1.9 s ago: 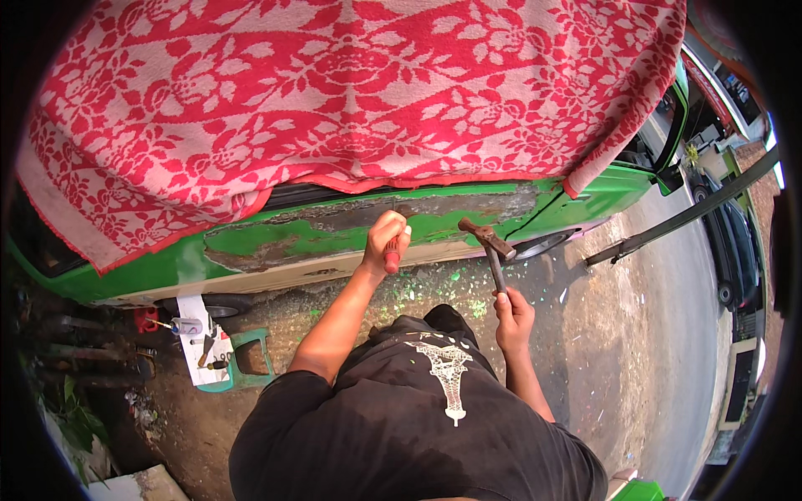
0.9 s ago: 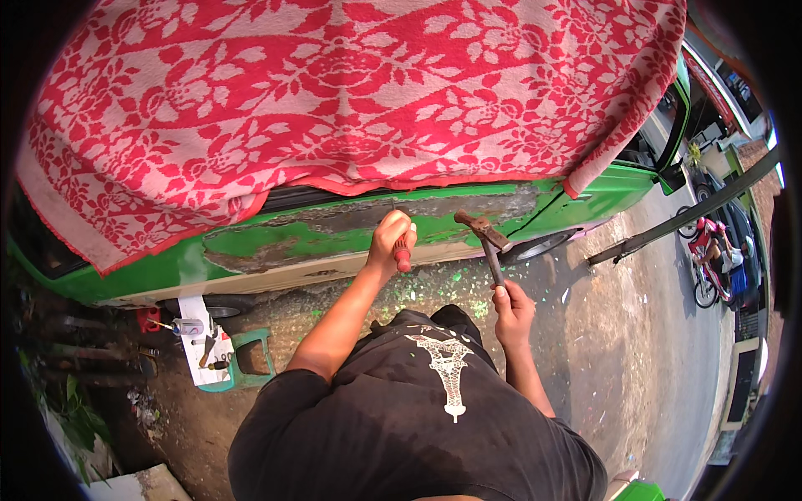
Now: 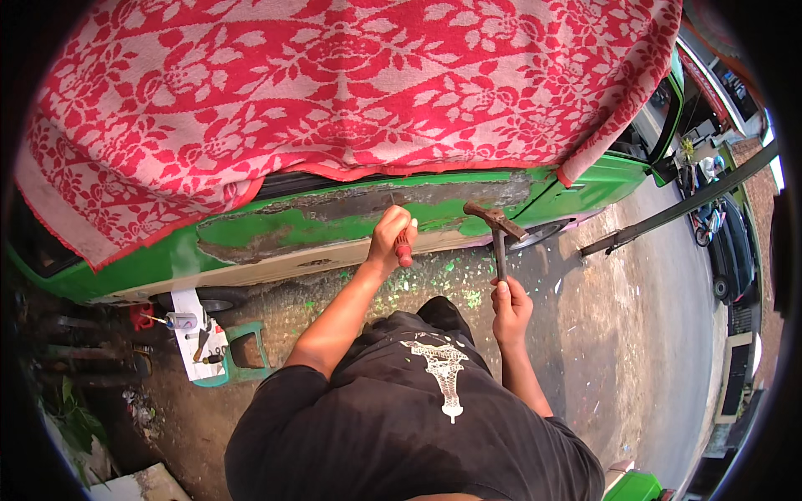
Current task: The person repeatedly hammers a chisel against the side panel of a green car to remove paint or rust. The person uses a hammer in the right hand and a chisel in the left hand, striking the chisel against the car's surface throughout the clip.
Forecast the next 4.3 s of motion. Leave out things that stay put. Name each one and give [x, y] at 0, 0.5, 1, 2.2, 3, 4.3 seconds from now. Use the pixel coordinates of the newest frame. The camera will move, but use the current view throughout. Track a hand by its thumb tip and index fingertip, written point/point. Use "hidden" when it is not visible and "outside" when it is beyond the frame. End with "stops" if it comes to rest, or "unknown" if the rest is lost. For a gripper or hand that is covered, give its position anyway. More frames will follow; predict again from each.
red-handled chisel: [402, 244] [394, 237] [400, 236] [401, 237] [409, 198] [409, 207]
metal hammer: [497, 240] [493, 245] [492, 245] [493, 232] [467, 234] [504, 207]
left hand: [415, 221]/[403, 228] [406, 213]/[397, 221] [411, 209]/[402, 218] [412, 209]/[406, 218] [416, 177]/[408, 192] [416, 181]/[407, 195]
right hand: [500, 284]/[493, 281] [497, 288]/[490, 286] [499, 288]/[491, 286] [505, 268]/[500, 264] [497, 258]/[494, 249] [510, 249]/[499, 242]

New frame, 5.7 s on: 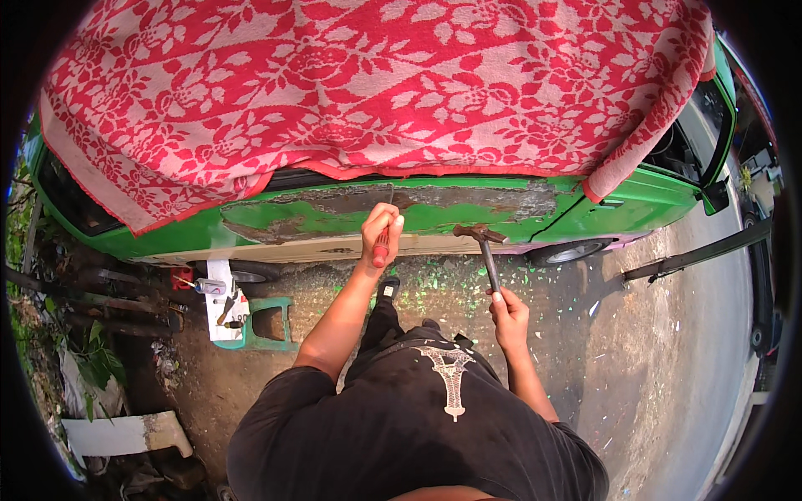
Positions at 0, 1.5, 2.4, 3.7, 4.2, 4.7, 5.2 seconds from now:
red-handled chisel: [382, 240] [405, 217] [410, 202] [400, 235] [402, 224] [411, 202] [402, 233]
metal hammer: [485, 252] [463, 244] [500, 252] [484, 236] [471, 231] [447, 239] [487, 237]
left hand: [400, 217]/[391, 227] [416, 198]/[408, 206] [417, 185]/[406, 196] [416, 213]/[403, 219] [414, 200]/[404, 209] [420, 184]/[409, 195] [415, 209]/[406, 218]
right hand: [494, 294]/[487, 293] [482, 289]/[477, 284] [498, 289]/[495, 273] [498, 277]/[495, 275] [489, 270]/[489, 264] [485, 276]/[486, 265] [500, 280]/[495, 276]

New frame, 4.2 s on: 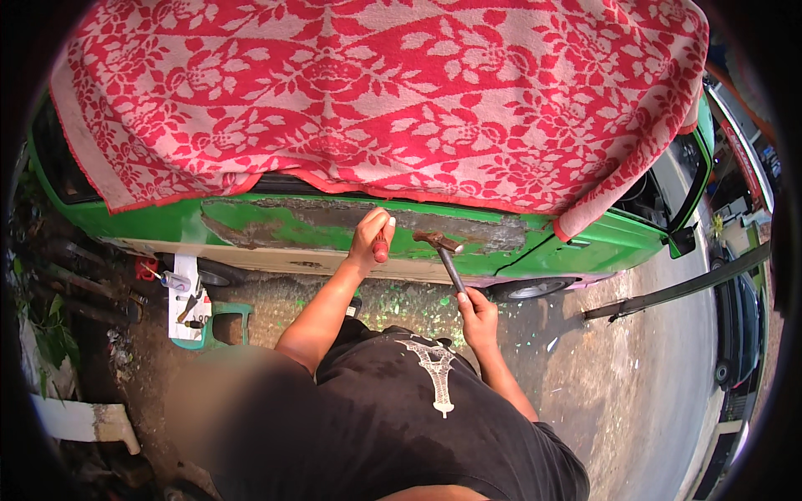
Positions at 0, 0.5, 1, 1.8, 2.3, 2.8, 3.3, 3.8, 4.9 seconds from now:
red-handled chisel: [380, 243] [391, 223] [379, 252] [375, 248] [385, 211] [374, 258] [372, 254] [386, 232] [367, 219]
metal hammer: [445, 257] [422, 261] [460, 264] [459, 260] [432, 247] [473, 262] [466, 261] [470, 260] [459, 251]
left hand: [394, 222]/[383, 229] [402, 207]/[390, 216] [394, 230]/[384, 237] [390, 222]/[383, 229] [394, 196]/[383, 208] [391, 233]/[382, 240] [387, 226]/[380, 234] [393, 207]/[385, 219] [386, 200]/[375, 212]
right hand: [459, 294]/[458, 290] [455, 300]/[457, 290] [468, 305]/[463, 301] [470, 303]/[465, 300] [453, 290]/[455, 280] [477, 306]/[470, 302] [472, 305]/[467, 303] [471, 304]/[464, 295] [467, 302]/[458, 293]

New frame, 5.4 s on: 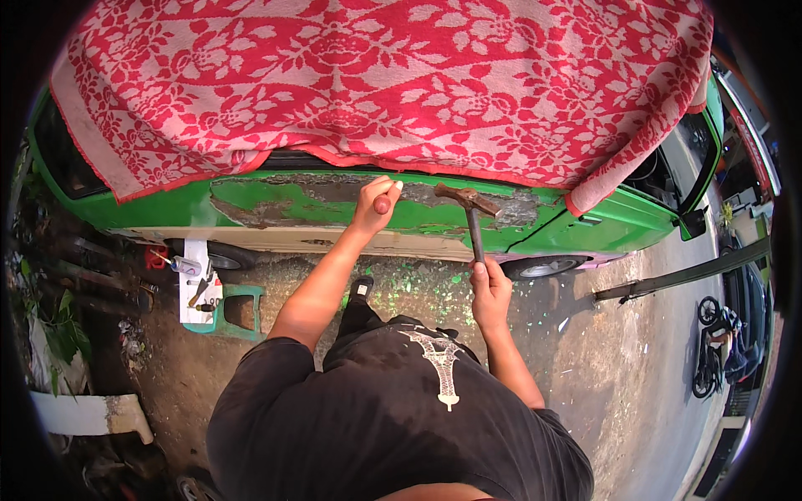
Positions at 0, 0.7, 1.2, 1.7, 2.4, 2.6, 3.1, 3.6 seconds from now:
red-handled chisel: [382, 202] [382, 228] [391, 213] [393, 220] [387, 224] [385, 222] [391, 202] [389, 205]
metal hammer: [472, 218] [478, 235] [476, 242] [441, 254] [464, 248] [464, 246] [428, 249] [438, 244]
left hand: [400, 187]/[389, 196] [403, 206]/[390, 211] [408, 196]/[393, 202] [409, 203]/[394, 209] [406, 203]/[391, 207] [405, 199]/[390, 204] [408, 187]/[391, 194] [408, 192]/[390, 197]
right hand: [474, 264]/[470, 263] [481, 281]/[473, 280] [475, 284]/[469, 280] [458, 288]/[461, 280] [473, 288]/[473, 282] [473, 285]/[474, 280] [458, 278]/[461, 268] [454, 279]/[458, 271]

